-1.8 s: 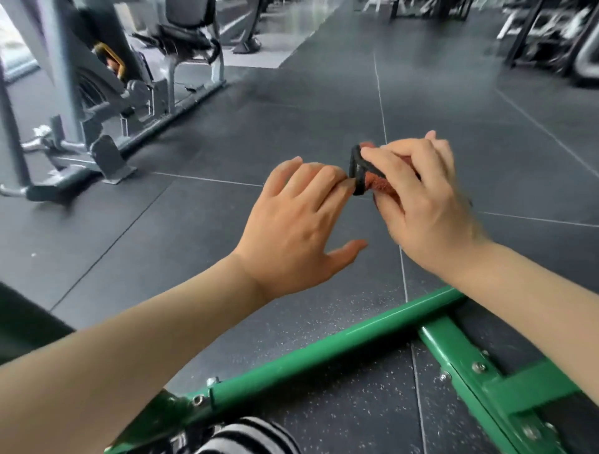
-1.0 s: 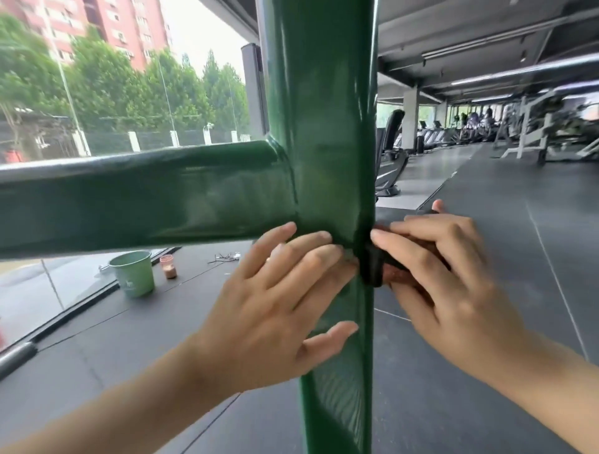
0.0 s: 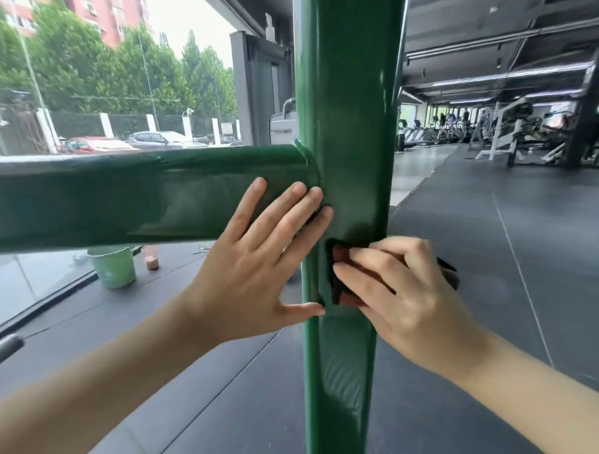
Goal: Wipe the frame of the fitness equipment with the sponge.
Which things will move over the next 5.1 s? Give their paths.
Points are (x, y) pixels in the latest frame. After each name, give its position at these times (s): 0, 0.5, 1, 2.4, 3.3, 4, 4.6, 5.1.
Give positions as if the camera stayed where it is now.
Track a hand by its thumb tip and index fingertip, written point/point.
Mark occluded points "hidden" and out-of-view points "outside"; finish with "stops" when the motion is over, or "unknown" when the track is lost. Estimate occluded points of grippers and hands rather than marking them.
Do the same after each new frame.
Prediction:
reddish-brown and gray cleaning cloth: (367, 273) (363, 364) (368, 381) (390, 357) (391, 377) (398, 416) (409, 293) outside
left hand: (329, 296)/(316, 202) (322, 362)/(319, 269) (325, 371)/(321, 287) (335, 399)/(322, 319) (333, 413)/(323, 329) (321, 439)/(324, 365) (350, 337)/(339, 258) (386, 82)/outside
right hand: (358, 276)/(347, 256) (363, 359)/(348, 350) (364, 376)/(351, 366) (372, 357)/(352, 342) (359, 382)/(353, 370) (346, 436)/(339, 433) (361, 291)/(353, 282) outside

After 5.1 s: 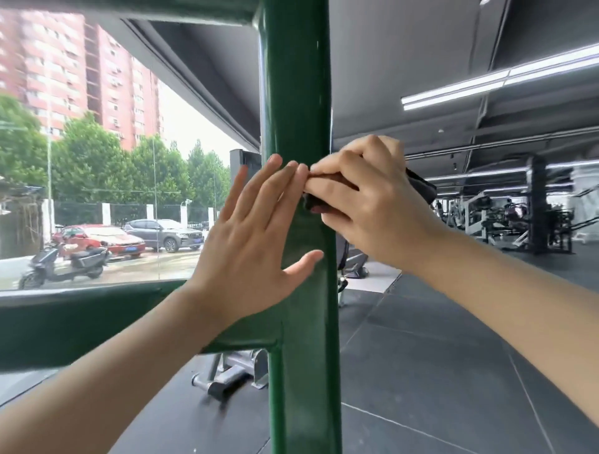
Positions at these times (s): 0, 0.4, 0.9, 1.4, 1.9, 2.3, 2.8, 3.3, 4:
reddish-brown and gray cleaning cloth: (348, 185) (346, 72) (346, 129) (332, 151) (331, 178) (188, 214) (161, 289) (132, 306) (137, 306)
left hand: (318, 244)/(290, 164) (304, 174)/(289, 99) (302, 176)/(285, 110) (296, 176)/(283, 114) (257, 221)/(255, 144) (130, 278)/(134, 193) (61, 376)/(71, 280) (20, 368)/(27, 276) (21, 350)/(23, 285)
right hand: (324, 197)/(312, 181) (327, 83)/(319, 70) (327, 131)/(313, 122) (326, 156)/(305, 139) (309, 186)/(286, 175) (179, 212)/(154, 202) (148, 293)/(138, 272) (138, 306)/(102, 296) (132, 308)/(127, 293)

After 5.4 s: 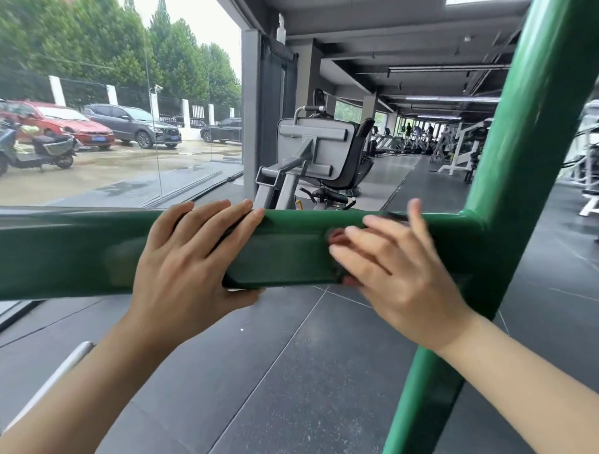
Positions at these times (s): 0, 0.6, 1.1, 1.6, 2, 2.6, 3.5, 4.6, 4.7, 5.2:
reddish-brown and gray cleaning cloth: (370, 255) (377, 265) (284, 251) (242, 253) (224, 253) (218, 248) outside outside outside outside
left hand: (257, 269)/(247, 206) (264, 268)/(247, 205) (253, 293)/(245, 207) (101, 282)/(105, 198) (101, 279)/(109, 202) (108, 278)/(104, 203) outside outside outside outside
right hand: (365, 254)/(344, 239) (370, 277)/(343, 271) (283, 257)/(253, 254) (272, 273)/(217, 245) (253, 256)/(202, 247) (234, 247)/(193, 249) outside outside outside outside

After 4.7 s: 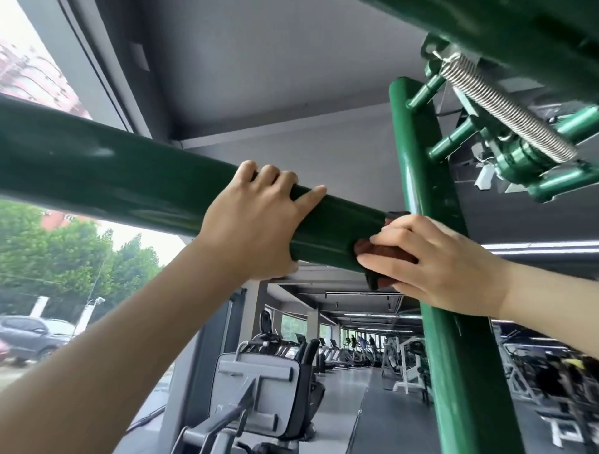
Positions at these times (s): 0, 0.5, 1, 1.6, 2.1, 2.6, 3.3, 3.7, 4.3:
reddish-brown and gray cleaning cloth: (388, 253) (414, 273) (409, 244) (380, 248) (403, 253) (389, 228) (373, 234) (262, 201) (200, 199)
left hand: (304, 248)/(315, 179) (295, 250)/(310, 183) (295, 246)/(308, 186) (295, 244)/(307, 190) (295, 247)/(308, 189) (294, 246)/(308, 190) (301, 259)/(311, 189) (139, 245)/(157, 151) (117, 204)/(126, 129)
right hand: (386, 265)/(362, 246) (407, 285)/(387, 267) (397, 261)/(383, 235) (354, 255)/(355, 234) (378, 267)/(379, 240) (370, 224)/(375, 212) (334, 243)/(324, 228) (211, 217)/(204, 204) (178, 231)/(157, 193)

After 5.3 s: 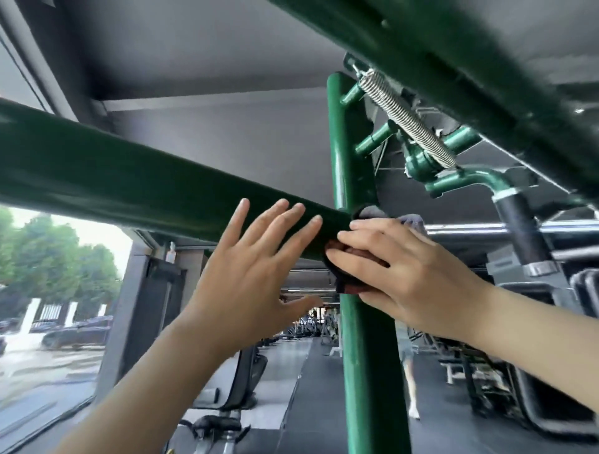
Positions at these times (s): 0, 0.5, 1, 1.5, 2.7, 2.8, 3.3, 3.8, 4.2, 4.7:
reddish-brown and gray cleaning cloth: (367, 251) (412, 263) (396, 280) (493, 197) (461, 117) (455, 118) (497, 110) (447, 80) outside outside
left hand: (318, 296)/(310, 220) (378, 284)/(358, 227) (390, 311)/(366, 236) (488, 227)/(466, 145) (437, 110)/outside (433, 109)/outside (420, 114)/outside (361, 83)/outside outside outside
right hand: (360, 279)/(337, 247) (409, 290)/(390, 258) (389, 306)/(373, 282) (482, 221)/(465, 194) (465, 143)/(440, 122) (466, 131)/(440, 110) (503, 117)/(465, 127) (452, 82)/(413, 87) outside outside

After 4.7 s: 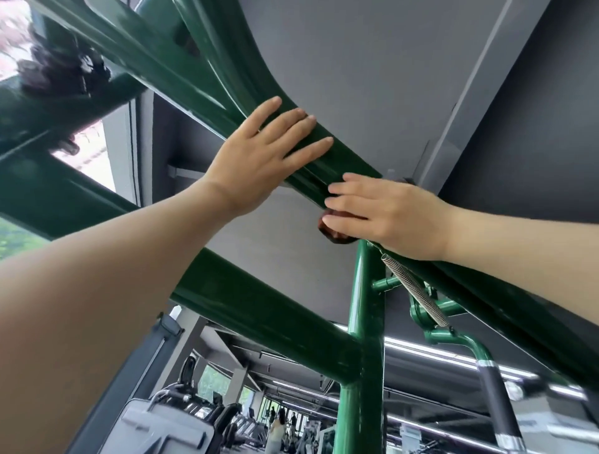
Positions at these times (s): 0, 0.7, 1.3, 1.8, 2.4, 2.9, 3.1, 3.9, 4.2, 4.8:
reddish-brown and gray cleaning cloth: (351, 217) (358, 224) (465, 313) outside outside hidden hidden hidden hidden hidden
left hand: (279, 164)/(325, 132) (277, 160)/(320, 131) (419, 335)/(428, 280) outside/(559, 380) outside unknown
right hand: (356, 210)/(332, 209) (362, 232)/(333, 225) (465, 322)/(438, 312) outside/(589, 403) outside unknown

